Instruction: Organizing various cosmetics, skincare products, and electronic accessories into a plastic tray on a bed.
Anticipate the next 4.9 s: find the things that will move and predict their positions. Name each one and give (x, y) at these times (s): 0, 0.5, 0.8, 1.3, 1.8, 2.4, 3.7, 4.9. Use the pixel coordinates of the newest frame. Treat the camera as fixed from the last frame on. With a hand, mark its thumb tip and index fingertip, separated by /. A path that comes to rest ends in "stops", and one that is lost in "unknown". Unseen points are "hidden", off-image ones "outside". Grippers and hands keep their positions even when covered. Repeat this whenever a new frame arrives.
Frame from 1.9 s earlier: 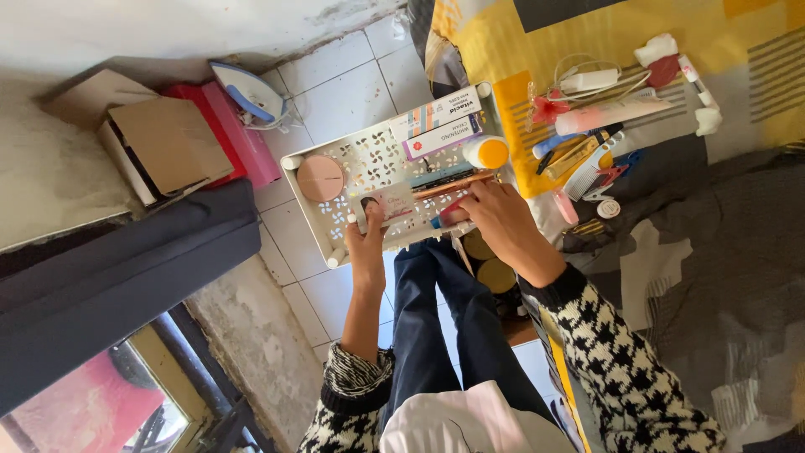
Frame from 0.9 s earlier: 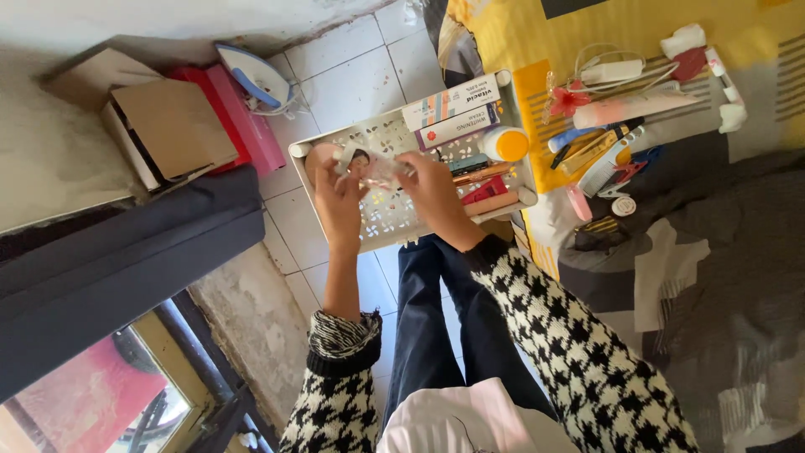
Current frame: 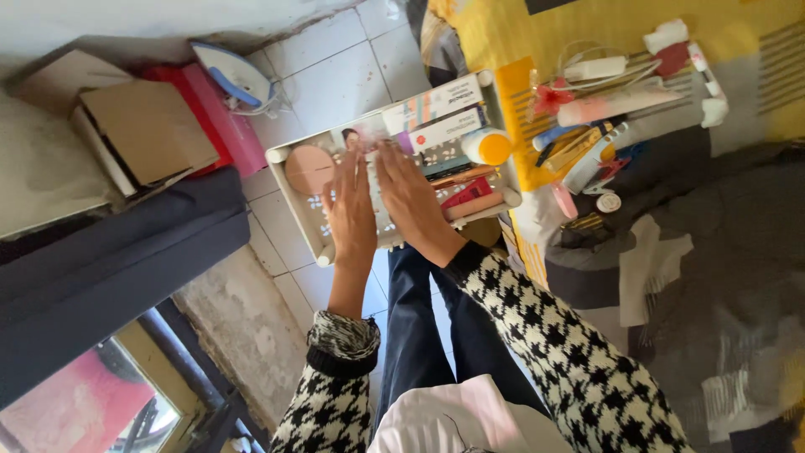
sachet printed with a woman's face: (365, 136) (414, 140) stops
small pink compact: (565, 204) (565, 204) (584, 201) (622, 210) (534, 211) (373, 190) (358, 141) (358, 141)
round red compact: (670, 60) (670, 60) (670, 60) (670, 60) hidden hidden hidden (713, 64)
pale pink tube: (616, 106) (616, 106) (616, 106) (616, 106) (616, 106) (616, 106) (616, 106) (663, 83)
left hand: (361, 201)/(360, 157) (487, 208)/(491, 184) (606, 206)/(614, 192) (611, 215)/(636, 196) (525, 218)/(537, 196) (384, 194)/(373, 181) (553, 238)/(564, 212) (722, 123)/(751, 80)
right hand: (386, 183)/(378, 151) (537, 193)/(539, 176) (592, 202)/(603, 196) (632, 214)/(633, 206) (554, 217)/(559, 196) (393, 202)/(390, 174) (561, 220)/(578, 198) (748, 65)/(789, 45)

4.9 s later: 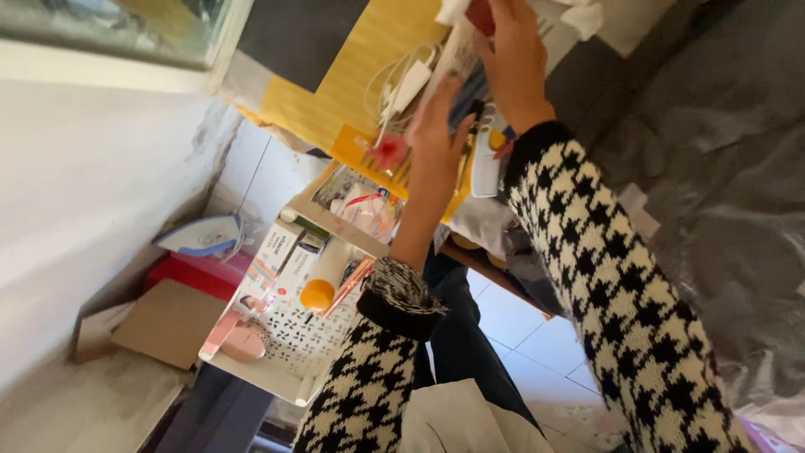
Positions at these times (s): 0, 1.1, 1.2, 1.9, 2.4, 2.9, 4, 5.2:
round red compact: (481, 15) (419, 236) (391, 275) (234, 357) (242, 352) stops
pale pink tube: (450, 65) (455, 125) (455, 125) (455, 125) (455, 125) (455, 125) (440, 194) (292, 355)
left hand: (472, 117)/(454, 76) (410, 253)/(404, 234) (377, 294)/(369, 274) (226, 383)/(208, 377) (239, 374)/(224, 368) (411, 267)/(402, 251) (459, 209)/(458, 194) (261, 404)/(243, 399)
right hand: (473, 32)/outside (431, 255)/(429, 232) (398, 296)/(394, 269) (231, 363)/(229, 348) (237, 376)/(224, 367) (431, 257)/(429, 240) (486, 216)/(482, 201) (290, 383)/(265, 365)

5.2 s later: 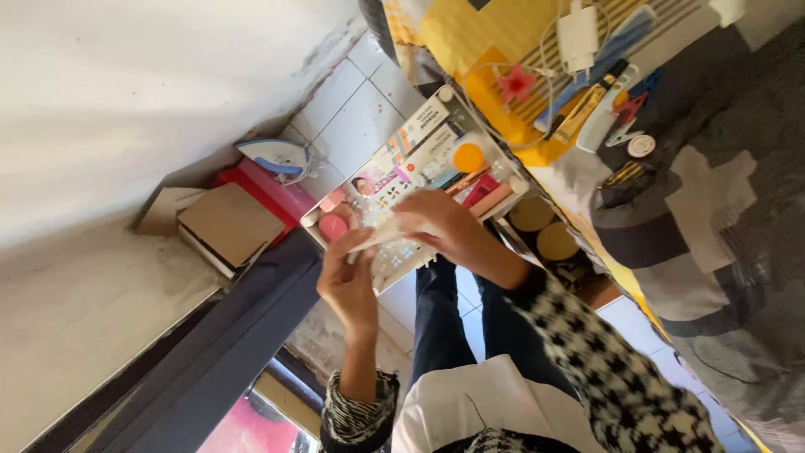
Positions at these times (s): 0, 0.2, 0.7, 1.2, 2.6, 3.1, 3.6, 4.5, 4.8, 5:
pale pink tube: (384, 234) (350, 241) (337, 277) (337, 278) (340, 205) (335, 202) (340, 206) (330, 201) stops
left hand: (373, 248)/(366, 234) (342, 253)/(331, 247) (323, 301)/(314, 298) (337, 296)/(318, 286) (328, 228)/(316, 206) (344, 216)/(319, 197) (342, 222)/(318, 208) (385, 245)/(344, 238) (538, 198)/(516, 176) (608, 156)/(603, 129)
right hand: (405, 237)/(396, 209) (367, 244)/(350, 217) (349, 269)/(335, 255) (351, 271)/(334, 252) (386, 207)/(378, 194) (349, 205)/(341, 175) (345, 214)/(330, 190) (404, 204)/(383, 182) (563, 125)/(560, 107) (648, 97)/(646, 85)

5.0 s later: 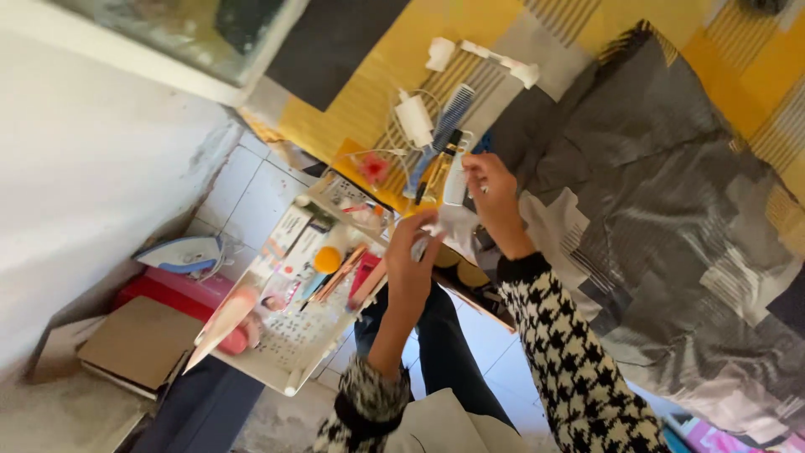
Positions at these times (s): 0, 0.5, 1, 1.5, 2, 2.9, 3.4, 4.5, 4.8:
gold tube with black cap: (439, 170) (448, 152) (464, 213) (347, 295) (343, 287) stops
small white comb: (457, 174) (457, 174) (457, 174) (457, 174) (457, 174) (457, 174) (457, 174) (465, 139) (464, 142)
small round jar with white lid: (495, 190) (495, 190) (495, 190) (495, 190) (495, 190) (495, 190) (495, 190) (503, 160) (503, 148)
small black cosmetic stick: (420, 193) (420, 193) (420, 193) (420, 193) (420, 193) (438, 181) hidden hidden hidden
left hand: (442, 235)/(431, 214) (453, 172)/(439, 152) (452, 237)/(450, 228) (327, 316)/(322, 307) (368, 302)/(351, 286) (435, 191)/(434, 175) (401, 270)/(390, 262) (480, 179)/(465, 146) (475, 158)/(476, 132)
right hand: (467, 170)/(463, 160) (492, 156)/(499, 137) (475, 211)/(474, 180) (348, 287)/(343, 275) (401, 238)/(391, 228) (491, 165)/(488, 154) (403, 245)/(395, 239) (492, 163)/(501, 133) (494, 151)/(494, 116)

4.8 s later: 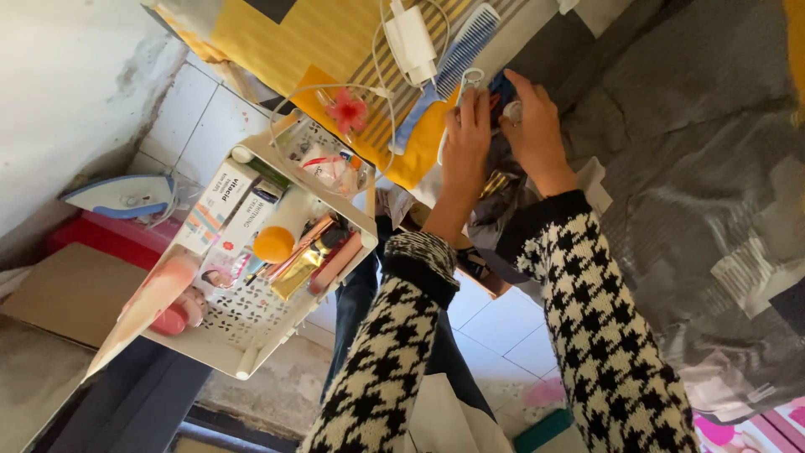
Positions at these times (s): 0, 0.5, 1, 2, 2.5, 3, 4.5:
blue and white comb: (449, 72) (449, 72) (454, 49) (520, 176) (145, 364) (136, 387) (335, 233)
small white comb: (463, 98) (455, 105) (444, 118) (425, 265) (218, 423) (201, 416) (311, 281)
small round jar with white lid: (512, 112) (505, 112) (493, 173) (463, 326) (249, 422) (209, 384) (206, 365)
left hand: (477, 122)/(483, 89) (435, 143)/(427, 106) (405, 122)/(397, 108) (420, 336)/(416, 309) outside outside/(184, 443) (272, 358)/(259, 347)
right hand: (502, 117)/(509, 70) (492, 114)/(496, 82) (464, 87)/(454, 78) (453, 352)/(434, 324) (248, 452)/(227, 435) (216, 391)/(183, 387) (301, 344)/(297, 333)

